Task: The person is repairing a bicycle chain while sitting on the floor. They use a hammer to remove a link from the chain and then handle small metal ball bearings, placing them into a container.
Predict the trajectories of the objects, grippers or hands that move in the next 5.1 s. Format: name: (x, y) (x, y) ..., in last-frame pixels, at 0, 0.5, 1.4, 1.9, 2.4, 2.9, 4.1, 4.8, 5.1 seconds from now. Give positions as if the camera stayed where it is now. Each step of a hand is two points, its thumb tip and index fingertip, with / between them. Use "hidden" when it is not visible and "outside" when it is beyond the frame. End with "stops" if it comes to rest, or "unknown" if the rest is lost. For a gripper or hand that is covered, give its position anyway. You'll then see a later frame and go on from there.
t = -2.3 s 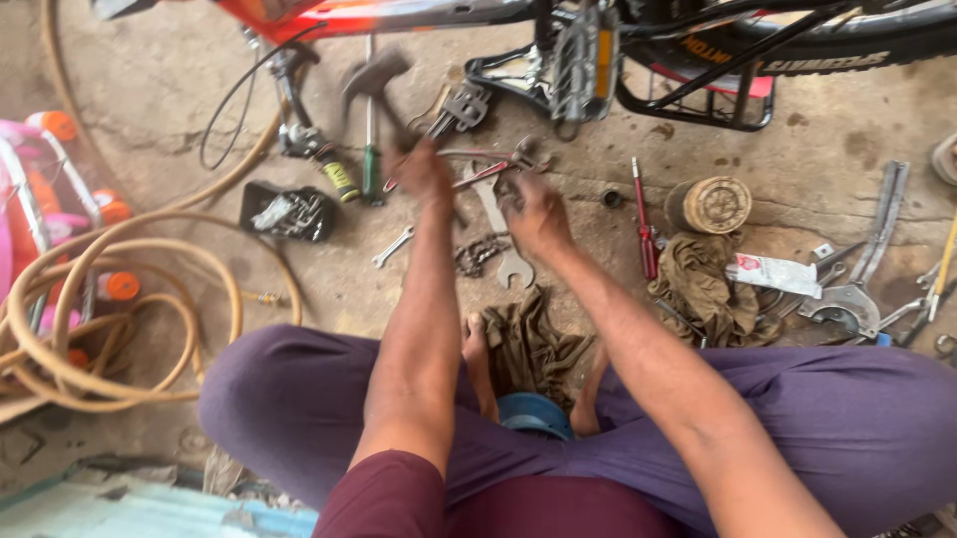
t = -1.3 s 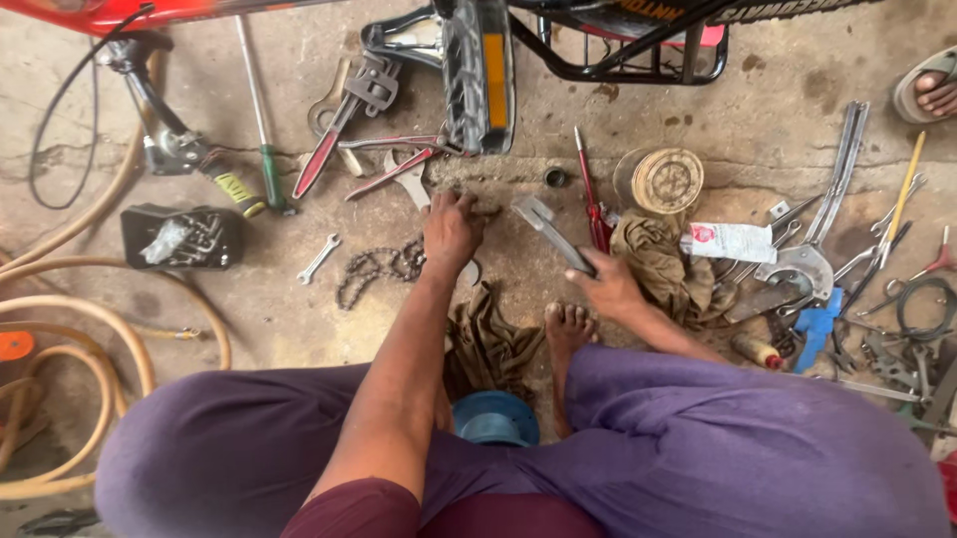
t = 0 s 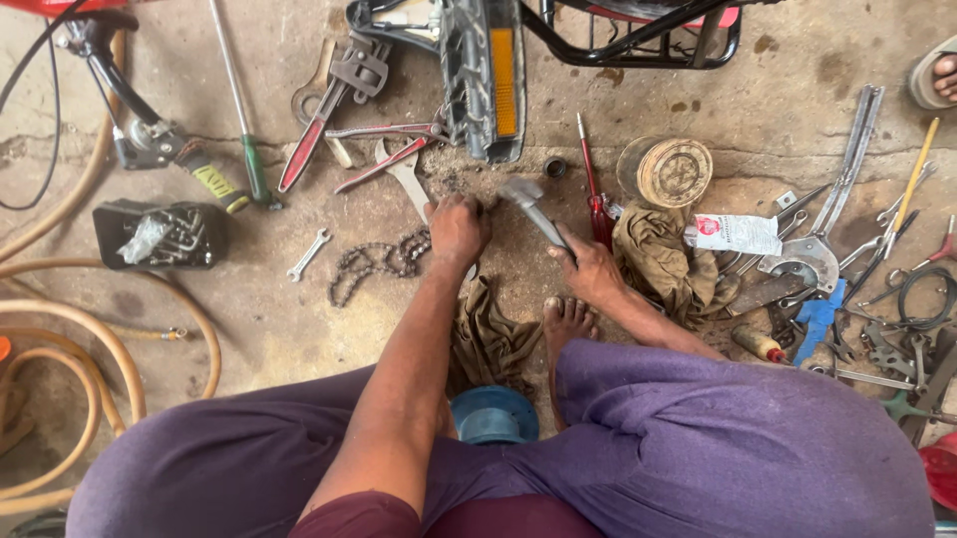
claw hammer: (544, 224) (568, 238) (568, 241) (570, 241) (571, 242) (570, 249) (575, 255) (574, 241) (573, 238)
bicycle chain: (383, 260) (388, 260) (381, 262) (392, 261) (378, 266) (402, 263) (398, 265) stops
left hand: (481, 210)/(476, 210) (493, 210)/(483, 196) (443, 136)/(440, 147) (462, 177)/(448, 169) (461, 145)/(449, 144) (521, 190)/(515, 199) (505, 214)/(504, 205) stops
right hand: (559, 252)/(557, 218) (574, 268)/(578, 237) (574, 267)/(582, 240) (576, 269)/(587, 242) (576, 270)/(585, 241) (572, 268)/(578, 255) (571, 286)/(573, 278) (571, 259)/(577, 231) (572, 258)/(576, 230)

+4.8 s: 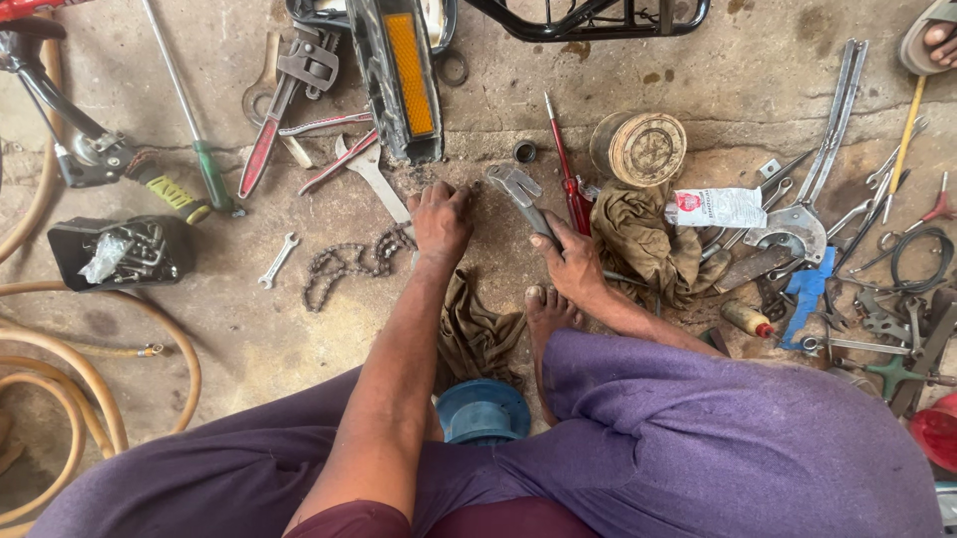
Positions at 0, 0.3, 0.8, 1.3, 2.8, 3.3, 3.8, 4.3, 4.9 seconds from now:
claw hammer: (540, 221) (539, 218) (517, 217) (516, 208) (568, 240) (569, 405) stops
bicycle chain: (359, 260) (358, 260) (357, 261) (356, 262) (352, 282) (369, 414) (374, 396) (337, 344) (432, 352)
left hand: (464, 203)/(469, 188) (467, 201)/(471, 187) (466, 200)/(467, 186) (466, 196)/(466, 187) (489, 192)/(487, 190) (296, 320)/(330, 295) (283, 254)/(307, 257) (309, 292)/(337, 284) (422, 278)/(413, 236)
right hand: (535, 240)/(542, 210) (536, 238)/(541, 209) (530, 239)/(531, 206) (529, 232)/(530, 200) (541, 204)/(533, 173) (427, 345)/(351, 279) (370, 276)/(347, 241) (364, 280)/(376, 275) (658, 118)/(632, 138)

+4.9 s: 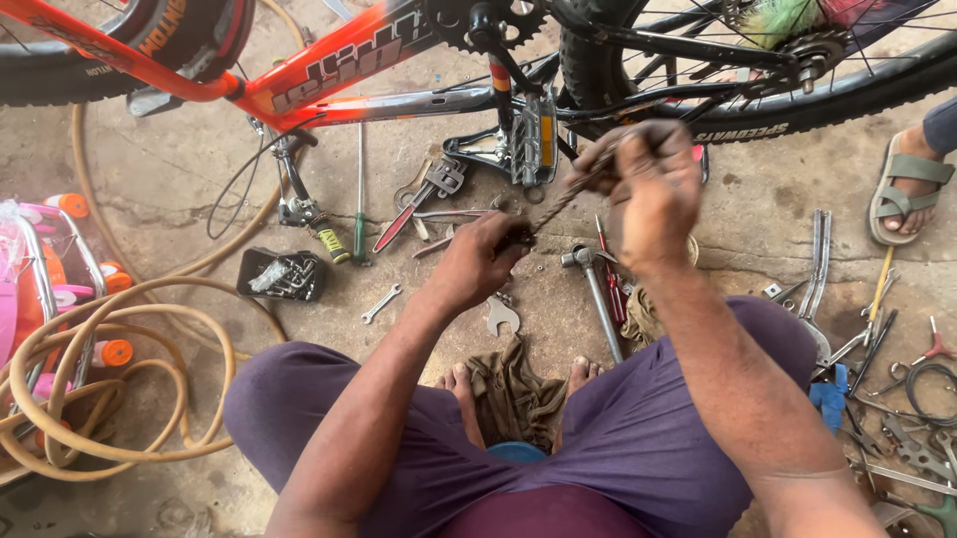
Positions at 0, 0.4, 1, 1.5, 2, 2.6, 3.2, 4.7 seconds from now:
bicycle chain: (556, 206) (512, 237) (417, 192) (549, 237) (542, 244) (502, 182) (492, 179) (462, 280)
left hand: (527, 249)/(525, 228) (526, 215)/(517, 204) (323, 165)/(302, 159) (559, 254)/(549, 229) (539, 229)/(562, 215) (512, 199)/(504, 216) (494, 173)/(503, 171) (468, 229)/(470, 221)
right hand: (635, 133)/(628, 139) (527, 287)/(521, 248) (540, 233)/(541, 225) (534, 202)/(535, 199) (548, 235)/(529, 214) (515, 238)/(517, 203) (522, 212)/(527, 201) (574, 261)/(555, 236)

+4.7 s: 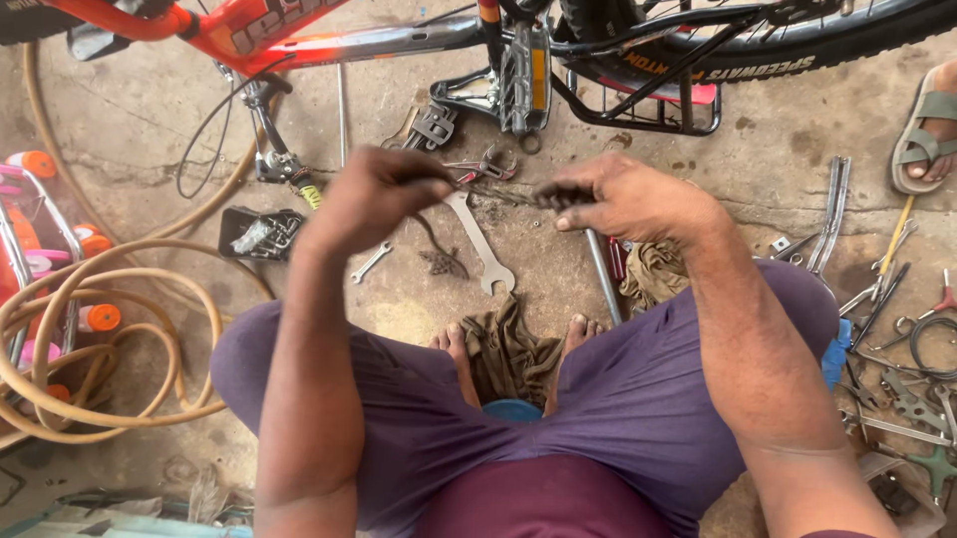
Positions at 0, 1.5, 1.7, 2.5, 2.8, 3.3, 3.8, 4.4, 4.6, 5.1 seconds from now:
bicycle chain: (440, 247) (533, 179) (534, 179) (426, 230) (425, 219) (419, 208) (420, 212) (428, 214) (430, 215) (433, 219)
left hand: (444, 192)/(447, 182) (525, 189)/(530, 168) (528, 189)/(532, 169) (567, 211)/(559, 191) (575, 186)/(569, 165) (578, 179)/(570, 158) (575, 170)/(566, 164) (559, 160)/(551, 154) (566, 168)/(561, 157) (566, 170)/(574, 176)
right hand: (558, 225)/(539, 198) (546, 196)/(544, 167) (552, 188)/(549, 171) (585, 192)/(587, 174) (599, 193)/(594, 165) (600, 175)/(594, 157) (633, 155)/(606, 118) (788, 88)/(662, 56) (639, 135)/(628, 101) (597, 159)/(590, 152)

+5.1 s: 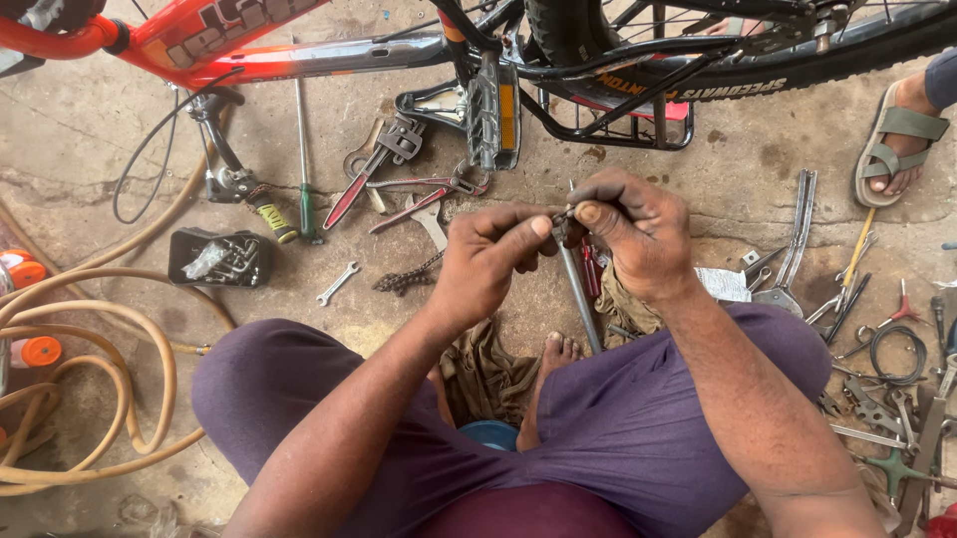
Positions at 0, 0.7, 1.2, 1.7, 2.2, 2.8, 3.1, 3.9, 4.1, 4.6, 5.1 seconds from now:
bicycle chain: (410, 276) (538, 211) (396, 325) (477, 231) (354, 308) (412, 235) (354, 279) (359, 256) stops
black plastic parts container: (220, 257) (220, 257) (220, 257) (220, 257) (220, 257) (220, 257) (220, 257) (220, 257) (221, 247) (228, 249) (240, 261)
small clear plastic bag: (205, 260) (205, 260) (205, 260) (205, 260) (205, 260) (205, 260) (205, 260) (214, 263) (220, 265) (236, 270) (253, 275)
left hand: (551, 226)/(558, 228) (507, 216)/(520, 217) (433, 205)/(446, 199) (479, 238)/(483, 230) (472, 235)/(473, 228) (365, 215)/(351, 191) (125, 171)/(121, 169) (264, 267)/(234, 253) (268, 280)/(245, 269) (282, 281)/(268, 278) (219, 274)/(223, 254)
right hand: (583, 213)/(575, 205) (530, 254)/(519, 201) (508, 235)/(509, 174) (490, 248)/(481, 227) (472, 244)/(464, 230) (452, 221)/(456, 210) (430, 217)/(430, 207) (418, 219)/(415, 208) stops

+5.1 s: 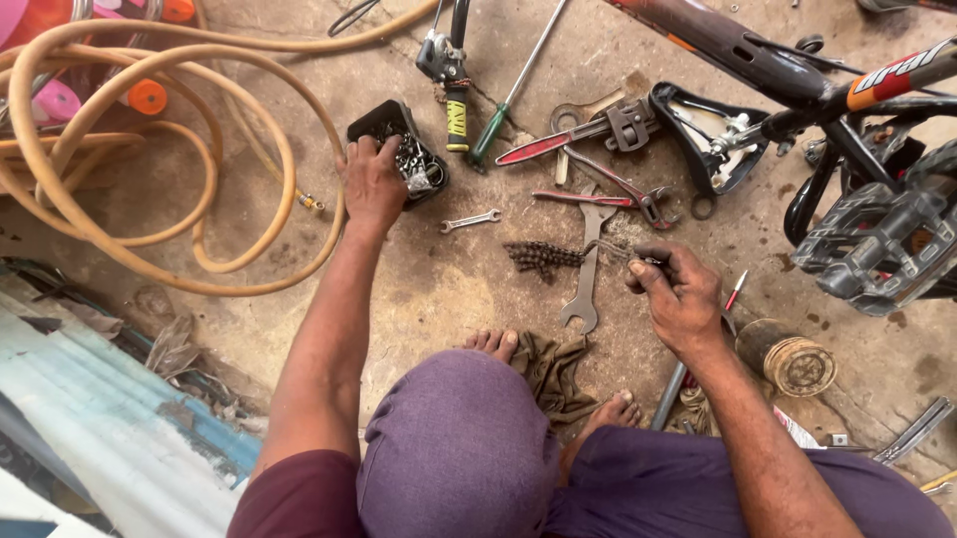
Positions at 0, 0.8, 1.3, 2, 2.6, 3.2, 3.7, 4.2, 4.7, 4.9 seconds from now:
bicycle chain: (549, 256) (552, 254) (555, 256) (567, 273) (614, 324) (560, 279) (560, 278) (555, 278) (549, 273) (546, 272)
left hand: (383, 158)/(396, 140) (393, 150)/(404, 149) (390, 149)/(403, 149) (479, 203)/(489, 200) (677, 294)/(670, 288) (649, 317)/(646, 315) (650, 314)/(639, 308) (658, 351)/(652, 341) (627, 318)/(624, 312) (621, 316)/(619, 316)
right hand: (638, 267)/(639, 252) (640, 272)/(641, 260) (644, 276)/(644, 262) (648, 286)/(648, 275) (761, 368)/(767, 337) (686, 345)/(679, 345) (687, 342)/(677, 343) (683, 347)/(672, 345) (657, 325)/(658, 316) (658, 321)/(659, 314)

